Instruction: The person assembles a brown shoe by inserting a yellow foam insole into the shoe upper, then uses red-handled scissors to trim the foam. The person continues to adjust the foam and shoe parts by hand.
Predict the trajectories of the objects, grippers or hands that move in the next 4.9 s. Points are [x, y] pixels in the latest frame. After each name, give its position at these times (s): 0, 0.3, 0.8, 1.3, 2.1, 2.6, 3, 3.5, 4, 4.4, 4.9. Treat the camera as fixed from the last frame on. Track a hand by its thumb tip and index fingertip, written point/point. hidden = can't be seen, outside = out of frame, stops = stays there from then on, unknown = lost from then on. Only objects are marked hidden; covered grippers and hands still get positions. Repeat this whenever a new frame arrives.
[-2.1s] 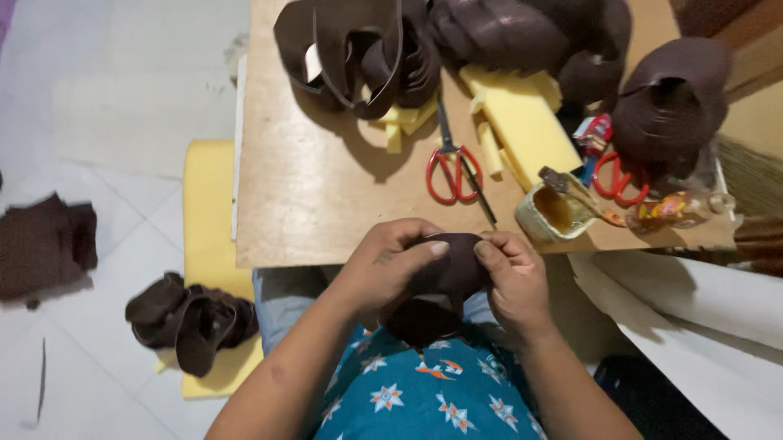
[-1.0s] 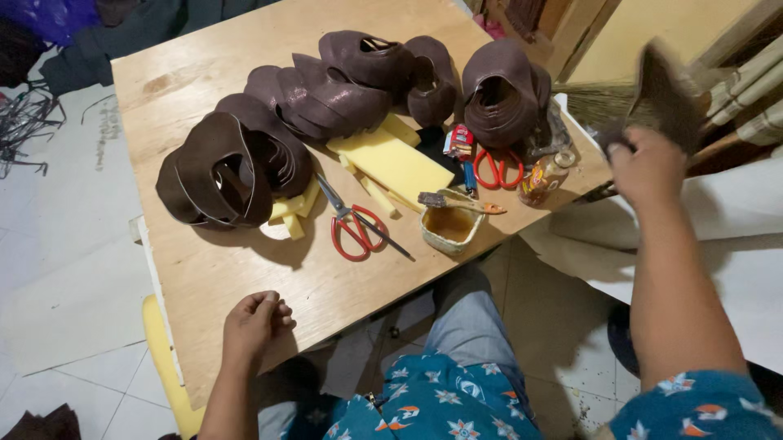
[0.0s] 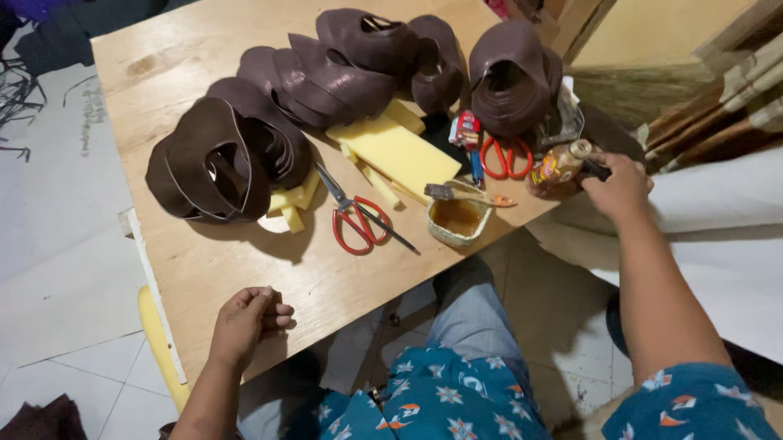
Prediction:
brown leather shoe upper: [608, 141] [636, 186] [531, 320] [538, 306] [538, 306] [538, 306] [538, 306] hidden hidden hidden hidden
brown leather shoe upper: [218, 159] [218, 159] [218, 159] [218, 159] [225, 155] [293, 264] [317, 281] [286, 294] [277, 324] [278, 346] [278, 349]
left hand: [267, 291]/[274, 296] [267, 290]/[273, 296] [261, 287]/[268, 298] [274, 288]/[276, 297] [274, 283]/[276, 295] [239, 297]/[279, 286] [303, 322]/[294, 296] [259, 319]/[270, 304] [335, 309]/[316, 300] [333, 307]/[322, 296] [333, 305]/[329, 297]
right hand: [583, 178]/[589, 154] [616, 212]/[628, 211] [536, 320]/[543, 311] [491, 279]/[487, 276] [265, 192]/[239, 185] [349, 299]/[327, 282] [372, 286]/[374, 295] [367, 281]/[368, 267] [345, 276]/[346, 260] [337, 290]/[338, 284] [336, 288]/[340, 289]

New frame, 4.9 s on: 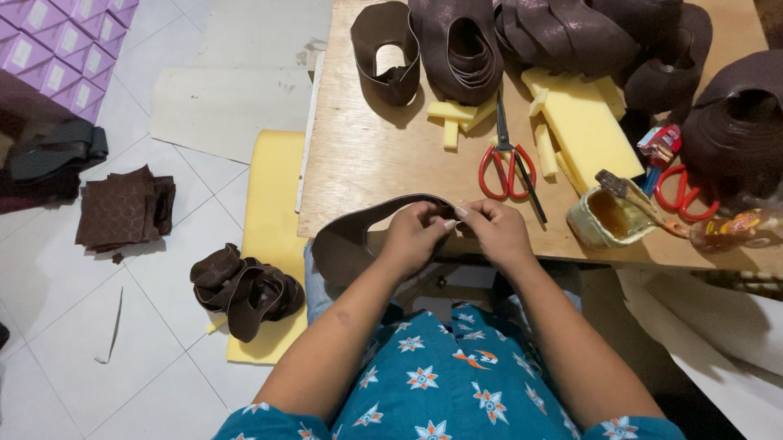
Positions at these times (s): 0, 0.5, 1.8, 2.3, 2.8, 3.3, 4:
brown leather shoe upper: [371, 235] [371, 231] [486, 184] [476, 168] [478, 147] [476, 144] [424, 112]
red-handled scissors: [504, 154] [504, 154] [504, 154] [504, 154] [501, 176] [531, 162] [482, 224]
left hand: [452, 224]/[449, 216] [449, 214]/[432, 216] [463, 223]/[439, 156] [441, 212]/[419, 150] [443, 202]/[418, 146] [442, 202]/[418, 144] [407, 184]/[379, 132]
right hand: [462, 212]/[462, 215] [480, 204]/[478, 211] [524, 184]/[504, 183] [498, 192]/[514, 185] [504, 183]/[520, 177] [537, 155]/[535, 162] [474, 265]/[477, 243]

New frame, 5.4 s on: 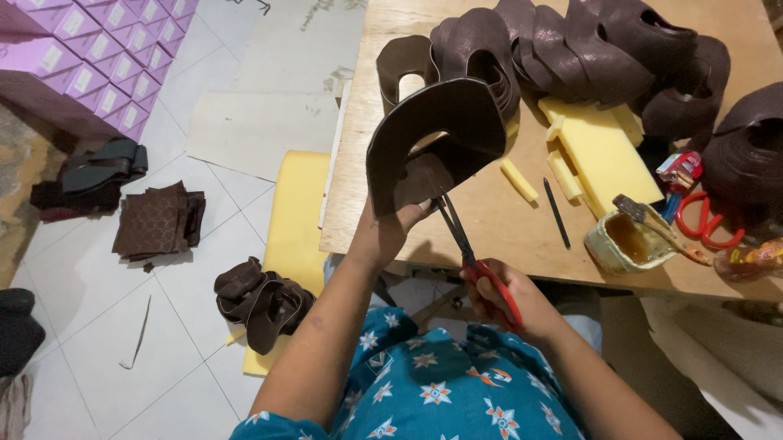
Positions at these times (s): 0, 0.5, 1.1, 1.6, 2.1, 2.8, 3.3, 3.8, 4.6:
brown leather shoe upper: [431, 144] [428, 159] [431, 161] [391, 133] [362, 219] [371, 222] [371, 223] [388, 247] [388, 246]
red-handled scissors: [473, 266] [472, 265] [472, 263] [489, 255] [524, 211] stops
left hand: [426, 203]/[417, 162] [424, 207]/[428, 180] [430, 207]/[431, 189] [409, 201]/[392, 176] [423, 230]/[433, 234] [449, 260]/[444, 270] [441, 238]/[431, 237] [446, 240]/[437, 222] [463, 230]/[440, 218]
right hand: [477, 279]/[463, 277] [477, 273]/[464, 281] [469, 279]/[465, 276] [489, 270]/[498, 258] [524, 230]/[545, 219] [437, 239]/[444, 225] [457, 235]/[460, 234] [474, 218]/[474, 199] [459, 217]/[464, 208]

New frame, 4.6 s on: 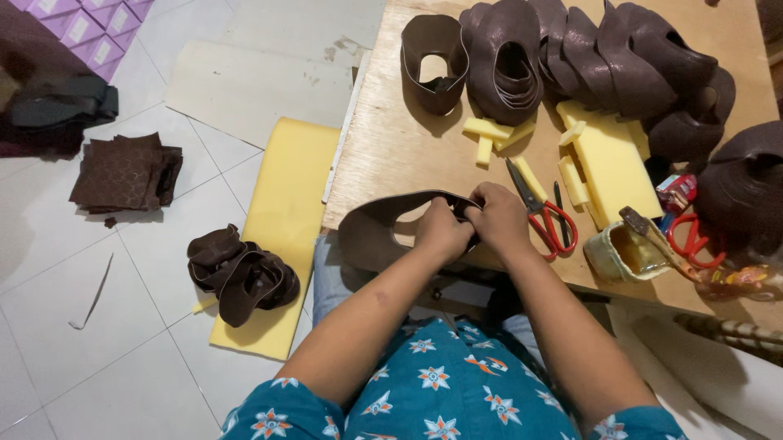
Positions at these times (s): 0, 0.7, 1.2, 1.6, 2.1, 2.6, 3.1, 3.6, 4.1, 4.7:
brown leather shoe upper: [394, 230] [391, 230] [385, 221] [389, 218] [388, 219] [380, 220] [385, 222] stops
yellow foam strip: [487, 128] [487, 128] [487, 128] [487, 128] [484, 136] [449, 198] [471, 211] [488, 145] [517, 126] [504, 160]
yellow foam strip: [516, 134] [516, 134] [516, 134] [516, 134] [516, 134] [516, 134] [516, 134] [506, 141] [513, 104] [520, 168]
left hand: [475, 222]/[450, 208] [444, 220]/[444, 209] [446, 227]/[443, 214] [438, 228]/[436, 198] [442, 227]/[439, 199] [446, 225]/[444, 202] [456, 214]/[448, 198] [448, 214]/[434, 188] stops
right hand: [471, 209]/[476, 201] [471, 227]/[475, 203] [454, 219]/[455, 205] [482, 158]/[495, 129] [481, 145]/[497, 136] [459, 204]/[463, 207] [474, 211]/[488, 222] [513, 148]/[501, 137] [516, 142]/[530, 138] [528, 160]/[537, 141]

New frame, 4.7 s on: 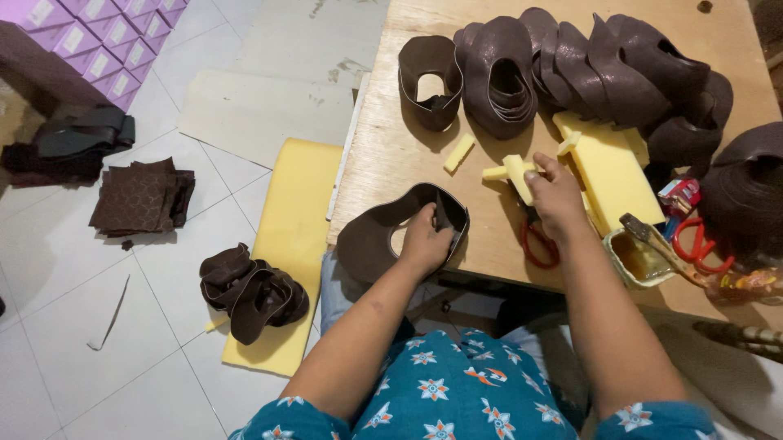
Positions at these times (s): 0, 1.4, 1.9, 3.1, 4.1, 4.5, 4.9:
brown leather shoe upper: [391, 235] [393, 235] [395, 239] [404, 249] stops
yellow foam strip: [502, 172] [516, 192] stops
yellow foam strip: [519, 178] [467, 222] [467, 239] [470, 239] [493, 226] [473, 225] [474, 234]
left hand: [449, 227]/[434, 202] [455, 217]/[447, 210] [457, 228]/[449, 215] [466, 248]/[456, 242] [459, 245]/[458, 229] stops
right hand: [525, 172]/[533, 152] [473, 227]/[481, 221] [472, 231]/[479, 224] [472, 245]/[482, 246] [500, 237]/[504, 228] [474, 232]/[486, 213] [472, 230]/[482, 223]

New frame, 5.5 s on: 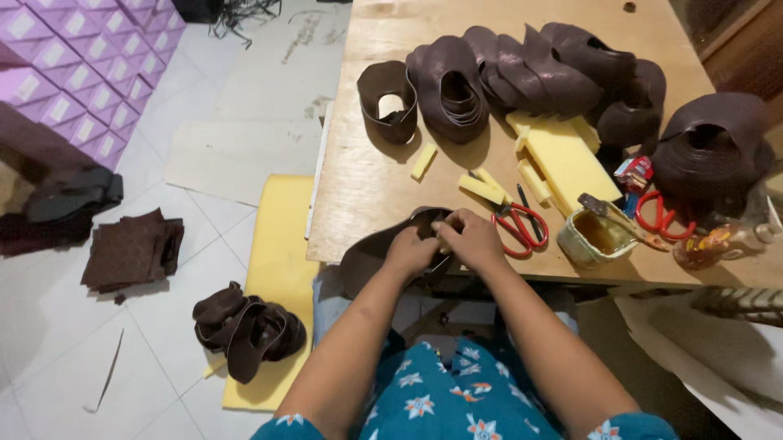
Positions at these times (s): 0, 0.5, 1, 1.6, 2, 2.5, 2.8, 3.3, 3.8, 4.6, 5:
brown leather shoe upper: [385, 251] [388, 250] [396, 245] [397, 248] [397, 249] [399, 253] [399, 252] [398, 248] [398, 249] [397, 253] [401, 255]
yellow foam strip: [442, 235] [443, 228] [448, 227] [449, 233] [452, 226] [453, 237] [455, 231] [454, 246] [450, 241] [449, 228] [455, 230]
left hand: [436, 239]/[435, 236] [438, 239]/[431, 228] [446, 231]/[436, 230] [439, 234]/[434, 228] [440, 236]/[440, 229] [445, 244]/[437, 243] [446, 244]/[440, 234] [447, 244]/[441, 233] [446, 244]/[443, 235] [452, 238]/[449, 235] [456, 244]/[441, 250]
right hand: [437, 227]/[449, 226] [445, 226]/[457, 218] [445, 224]/[455, 214] [452, 233]/[465, 228] [455, 228]/[461, 226] [461, 237]/[468, 238] [466, 227]/[469, 227] [458, 227]/[465, 223] [446, 239]/[456, 233] [452, 221]/[460, 220] [461, 240]/[470, 228]

